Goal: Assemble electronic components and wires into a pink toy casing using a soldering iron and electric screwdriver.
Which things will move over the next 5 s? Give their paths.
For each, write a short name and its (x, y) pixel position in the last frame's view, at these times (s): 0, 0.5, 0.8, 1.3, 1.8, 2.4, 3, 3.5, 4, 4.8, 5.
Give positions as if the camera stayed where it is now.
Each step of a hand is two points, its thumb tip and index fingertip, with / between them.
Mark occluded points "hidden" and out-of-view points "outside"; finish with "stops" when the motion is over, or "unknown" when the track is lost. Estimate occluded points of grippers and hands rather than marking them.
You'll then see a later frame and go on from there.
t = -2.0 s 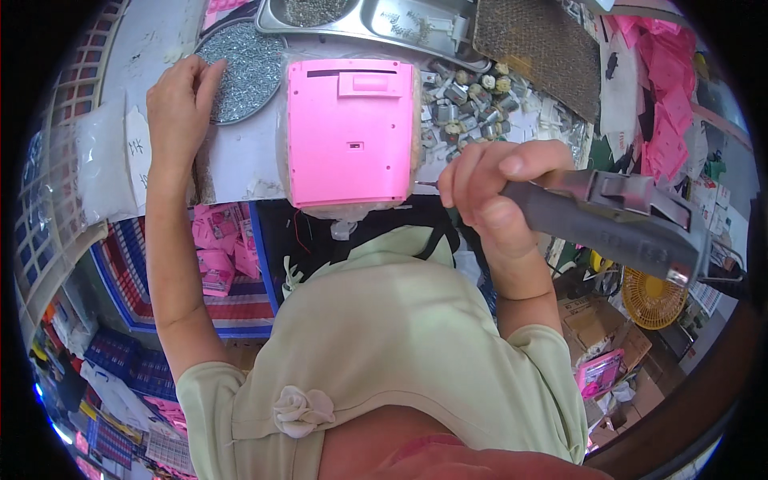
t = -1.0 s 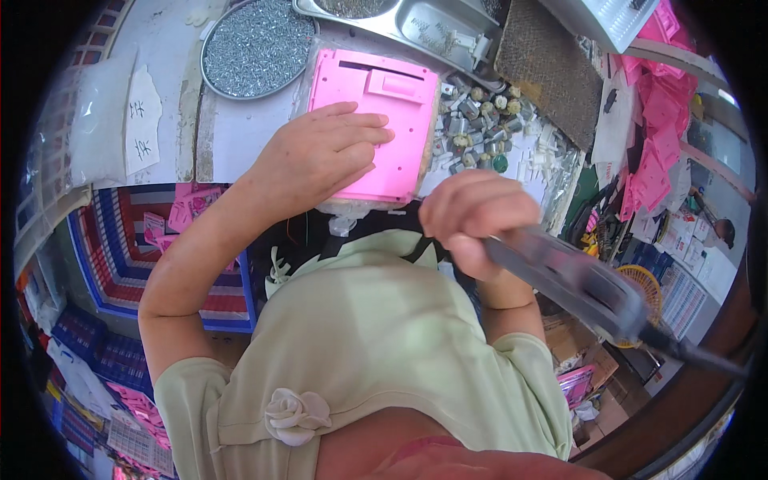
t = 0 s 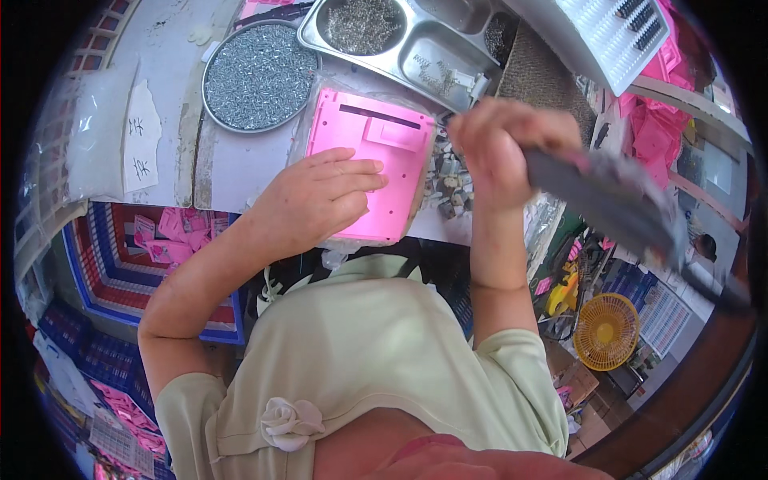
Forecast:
grey electric screwdriver: (594, 198) (622, 183) (591, 234) (559, 150) (483, 60) (482, 111) (486, 207) (438, 240) (425, 256) (448, 360) (422, 327)
left hand: (355, 210)/(351, 204) (363, 213)/(364, 201) (352, 190)/(353, 178) (298, 122)/(289, 101) (259, 77)/(245, 87) (287, 141)/(278, 133) (310, 168)/(299, 161) (270, 86)/(262, 79) (277, 99)/(264, 94) (306, 229)/(311, 214) (306, 205)/(326, 180)
right hand: (471, 134)/(497, 138) (505, 153)/(531, 100) (463, 254)/(489, 181) (390, 130)/(418, 73) (333, 61)/(346, 40) (314, 106)/(334, 79) (321, 194)/(347, 121) (295, 222)/(306, 196) (294, 219)/(292, 207) (320, 321)/(337, 281) (298, 299)/(319, 261)

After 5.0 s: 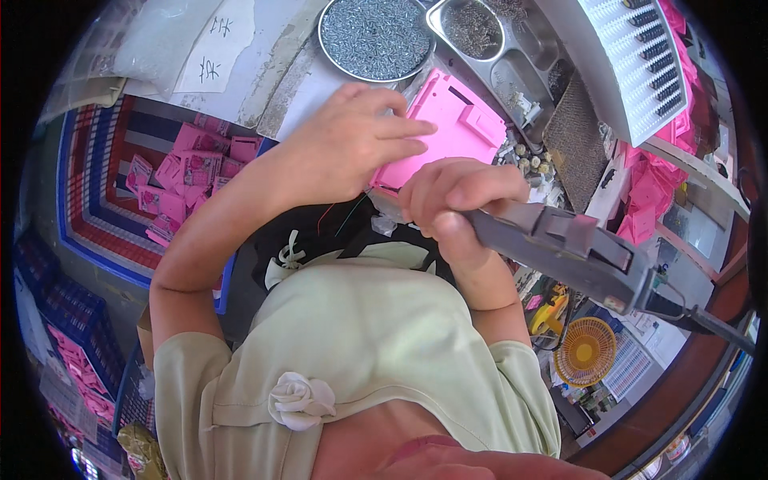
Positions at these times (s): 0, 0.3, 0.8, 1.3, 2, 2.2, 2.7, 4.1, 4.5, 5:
grey electric screwdriver: (558, 252) (500, 276) (647, 226) (600, 208) (610, 232) (580, 250) (630, 229) (629, 208) (660, 119) (660, 119)
left hand: (382, 164)/(414, 145) (386, 167)/(412, 146) (429, 152)/(465, 141) (445, 149)/(479, 135) (447, 145)/(479, 135) (447, 146)/(480, 136) (452, 115)/(476, 91) unknown
right hand: (433, 224)/(462, 193) (378, 212)/(402, 204) (626, 212)/(639, 188) (548, 155)/(569, 144) (562, 187)/(582, 171) (518, 211)/(542, 195) (585, 198)/(605, 182) (604, 195)/(620, 176) (619, 202)/(653, 207) (539, 143)/(498, 95)

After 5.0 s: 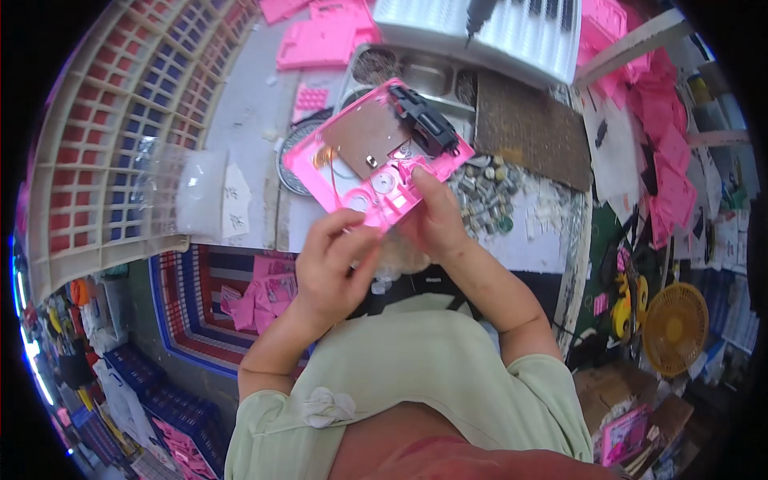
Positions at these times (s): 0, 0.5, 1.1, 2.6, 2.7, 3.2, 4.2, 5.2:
open pink toy casing with circuit board: (377, 154) (396, 220) (395, 216) (390, 220) (396, 218) (394, 220) (396, 215) (395, 209)
left hand: (372, 258)/(368, 232) (367, 275)/(370, 264) (364, 266)/(375, 249) (353, 272)/(352, 262) (358, 272)/(358, 261) (359, 273)/(358, 261) (359, 268)/(359, 257) (377, 226)/(382, 216)
right hand: (424, 166)/(388, 153) (422, 208)/(442, 221) (422, 258)/(439, 211) (436, 217)/(431, 201) (549, 100)/(548, 99) outside (416, 251)/(415, 238) (538, 206)/(541, 200)

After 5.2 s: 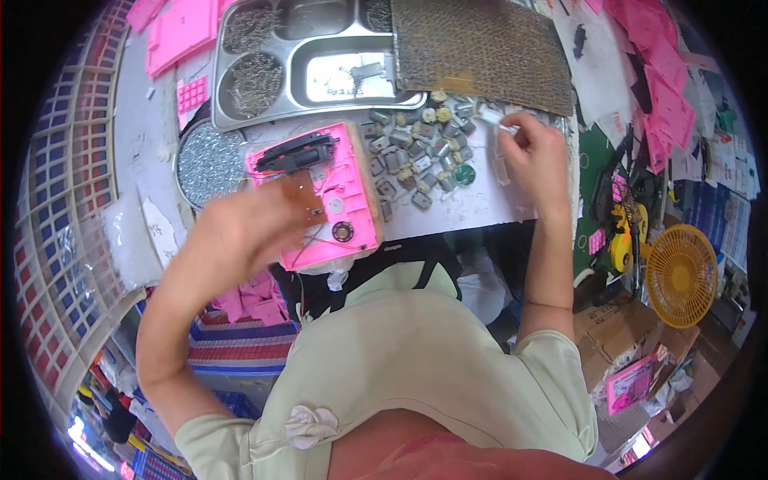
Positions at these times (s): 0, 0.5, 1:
small white plastic latch: hidden (511, 177) (361, 260)
left hand: (291, 235)/(291, 222) (291, 70)/(287, 64) (309, 245)/(311, 232)
right hand: (503, 136)/(506, 127) (495, 181)/(503, 165) (374, 270)/(363, 253)

